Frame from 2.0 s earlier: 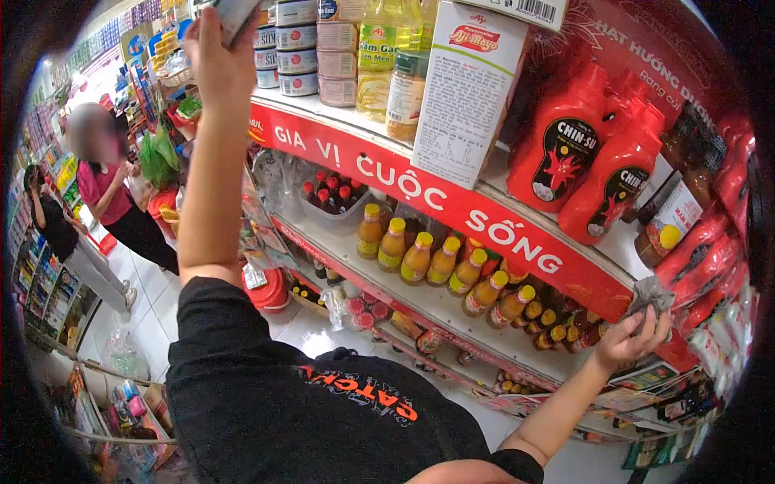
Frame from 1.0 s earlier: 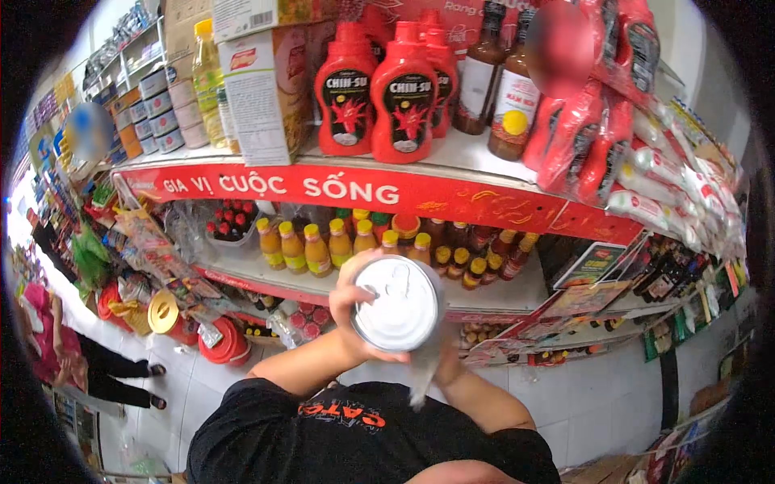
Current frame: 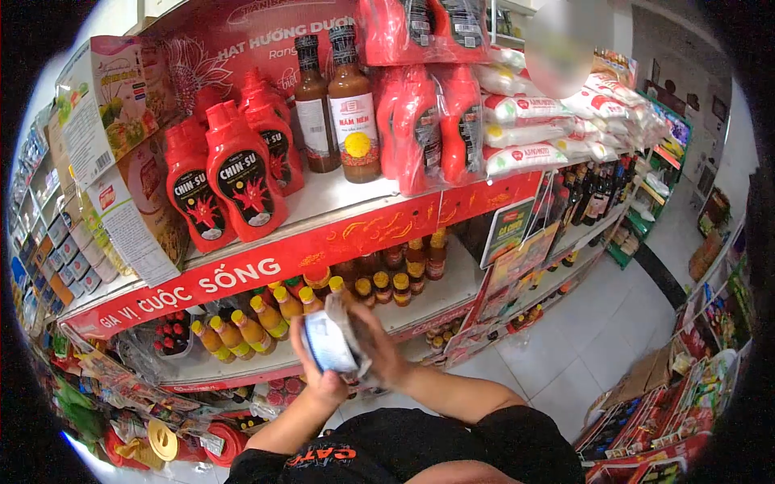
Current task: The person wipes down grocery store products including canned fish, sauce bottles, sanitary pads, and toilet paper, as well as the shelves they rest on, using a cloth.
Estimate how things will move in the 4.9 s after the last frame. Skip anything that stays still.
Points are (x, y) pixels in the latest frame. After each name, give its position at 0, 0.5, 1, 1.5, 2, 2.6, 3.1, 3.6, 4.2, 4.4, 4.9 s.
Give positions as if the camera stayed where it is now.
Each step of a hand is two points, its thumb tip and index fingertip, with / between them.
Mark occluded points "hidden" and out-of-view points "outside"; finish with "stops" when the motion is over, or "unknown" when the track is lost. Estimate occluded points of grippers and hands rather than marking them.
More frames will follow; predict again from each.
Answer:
gray cleaning cloth: (352, 333) (357, 327) (311, 354) (305, 313) (367, 250) (359, 213) (356, 212) (368, 209) (373, 210) (359, 211) (366, 214)
light blue KOS can: (328, 340) (322, 358) (310, 352) (293, 347) (170, 378) (34, 287) (49, 239) stops
left hand: (331, 374)/(290, 316) (299, 390)/(282, 324) (317, 386)/(283, 328) (321, 384)/(271, 337) (192, 405)/(133, 386) unknown
right hand: (354, 340)/(345, 306) (354, 334)/(347, 314) (322, 402)/(323, 354) (314, 346)/(318, 308) (372, 267)/(386, 225) (358, 230)/(373, 205) (355, 228)/(370, 203) (365, 224)/(384, 201) (368, 227)/(390, 206) (355, 230)/(373, 206) (362, 225)/(380, 204)

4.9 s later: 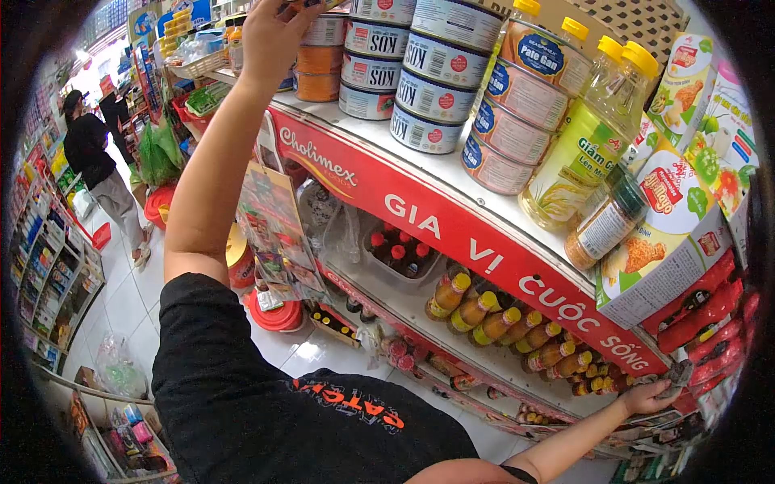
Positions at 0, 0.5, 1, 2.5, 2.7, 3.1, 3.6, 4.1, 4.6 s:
gray cleaning cloth: (676, 378) (678, 377) (386, 341) (511, 462) outside outside outside outside outside
orange can with gold lid: (315, 5) (192, 55) (429, 305) outside outside outside outside outside outside
left hand: (316, 5)/outside (227, 80)/(181, 59) (392, 351)/(416, 290) outside outside outside outside outside outside
right hand: (670, 382)/(683, 381) (674, 382)/(683, 381) (391, 373)/(389, 362) outside/(501, 460) outside outside outside outside outside

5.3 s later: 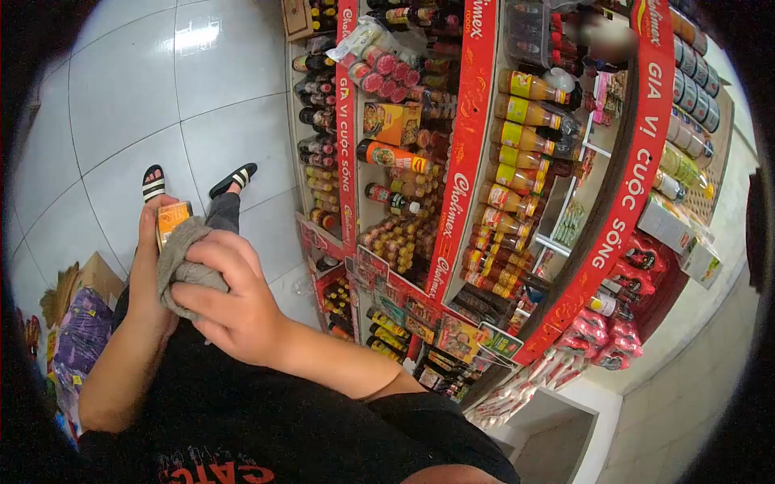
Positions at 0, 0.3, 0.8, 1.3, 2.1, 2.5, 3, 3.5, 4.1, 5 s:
gray cleaning cloth: (188, 264) (215, 265) (246, 237) (307, 241) (518, 250) (553, 244) (580, 238) (592, 258) (557, 273) (577, 267)
orange can with gold lid: (173, 224) (180, 265) (218, 275) (264, 305) (486, 244) (537, 250) (632, 137) hidden hidden hidden
left hand: (160, 214)/(174, 201) (198, 282)/(183, 215) (238, 310)/(216, 239) (275, 366)/(291, 273) (488, 294)/(539, 199) (562, 268)/(573, 210) (659, 151)/(653, 124) unknown
right hand: (198, 316)/(180, 287) (210, 295)/(207, 252) (243, 257)/(237, 202) (311, 240)/(294, 199) (508, 279)/(510, 245) (544, 260)/(552, 238) (574, 245)/(580, 236) (589, 255)/(593, 271) (552, 264)/(558, 273) (574, 262)/(578, 276)

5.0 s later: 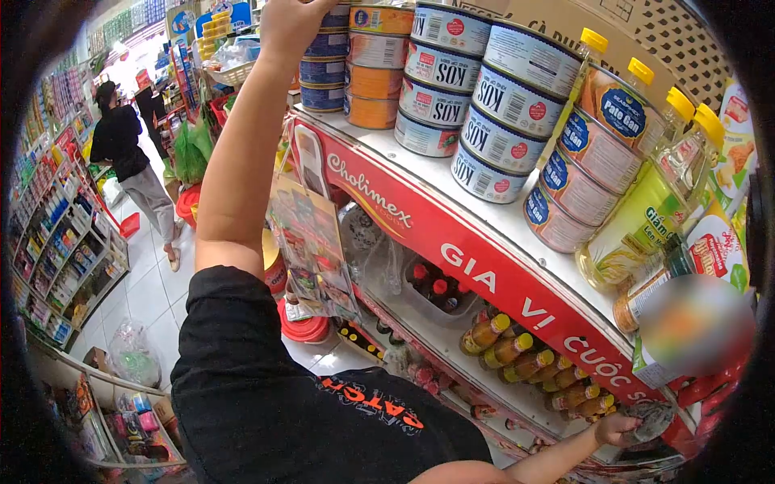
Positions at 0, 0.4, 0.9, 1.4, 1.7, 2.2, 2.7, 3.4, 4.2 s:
gray cleaning cloth: (648, 420) (650, 413) (647, 420) (581, 454) outside outside outside outside outside
dark blue pull-tab can: (329, 2) (242, 21) (489, 396) (556, 483) outside outside outside outside outside
left hand: outside (239, 27)/(191, 16) (470, 435)/(472, 378) outside/(548, 475) outside outside outside outside outside
right hand: (638, 424)/(657, 423) (614, 404)/(639, 398) (570, 414)/(588, 398) (562, 473)/(568, 458) outside/(589, 482) outside outside outside outside

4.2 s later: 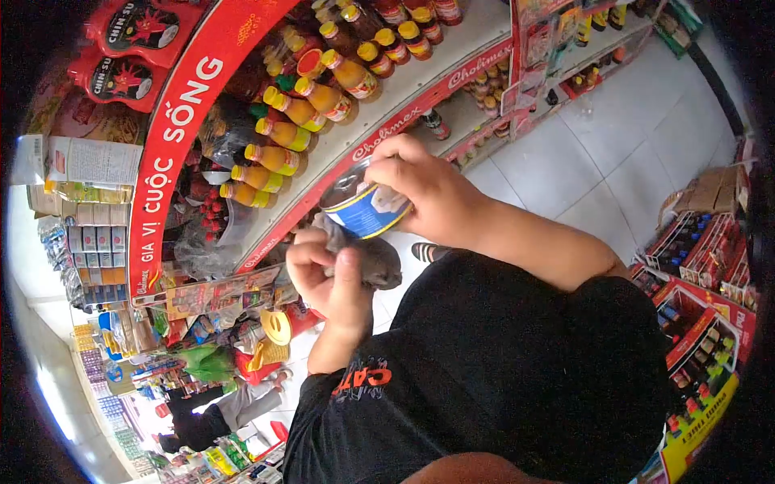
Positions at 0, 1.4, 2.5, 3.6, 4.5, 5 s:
gray cleaning cloth: (363, 257) (311, 341) (293, 273) (222, 38) (243, 11) outside
dark blue pull-tab can: (366, 201) (293, 343) (284, 319) (101, 348) (75, 292) hidden
left hand: (342, 250)/(327, 260) (288, 379)/(280, 305) (300, 353)/(254, 302) (109, 361)/(104, 350) (72, 279)/(71, 292) (72, 276)/(73, 287)
right hand: (381, 221)/(371, 184) (309, 348)/(266, 311) (299, 281)/(290, 271) (229, 69)/(240, 18) (246, 43)/(259, 6) (261, 26)/outside

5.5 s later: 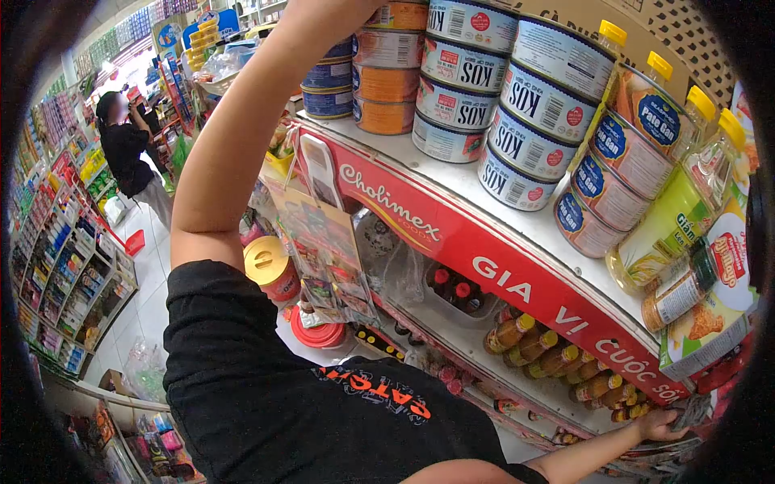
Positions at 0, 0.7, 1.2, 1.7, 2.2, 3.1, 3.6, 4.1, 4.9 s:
gray cleaning cloth: (691, 411) (690, 413) (691, 410) (692, 412) (638, 482) hidden hidden outside outside
dark blue pull-tab can: hidden hidden (320, 8) (295, 164) outside hidden hidden hidden hidden
left hand: outside outside outside (218, 228)/(267, 83) outside unknown
right hand: (677, 412)/(687, 420) (678, 411)/(688, 422) (678, 411)/(688, 422) (682, 420)/(694, 417) outside/(654, 469) unknown

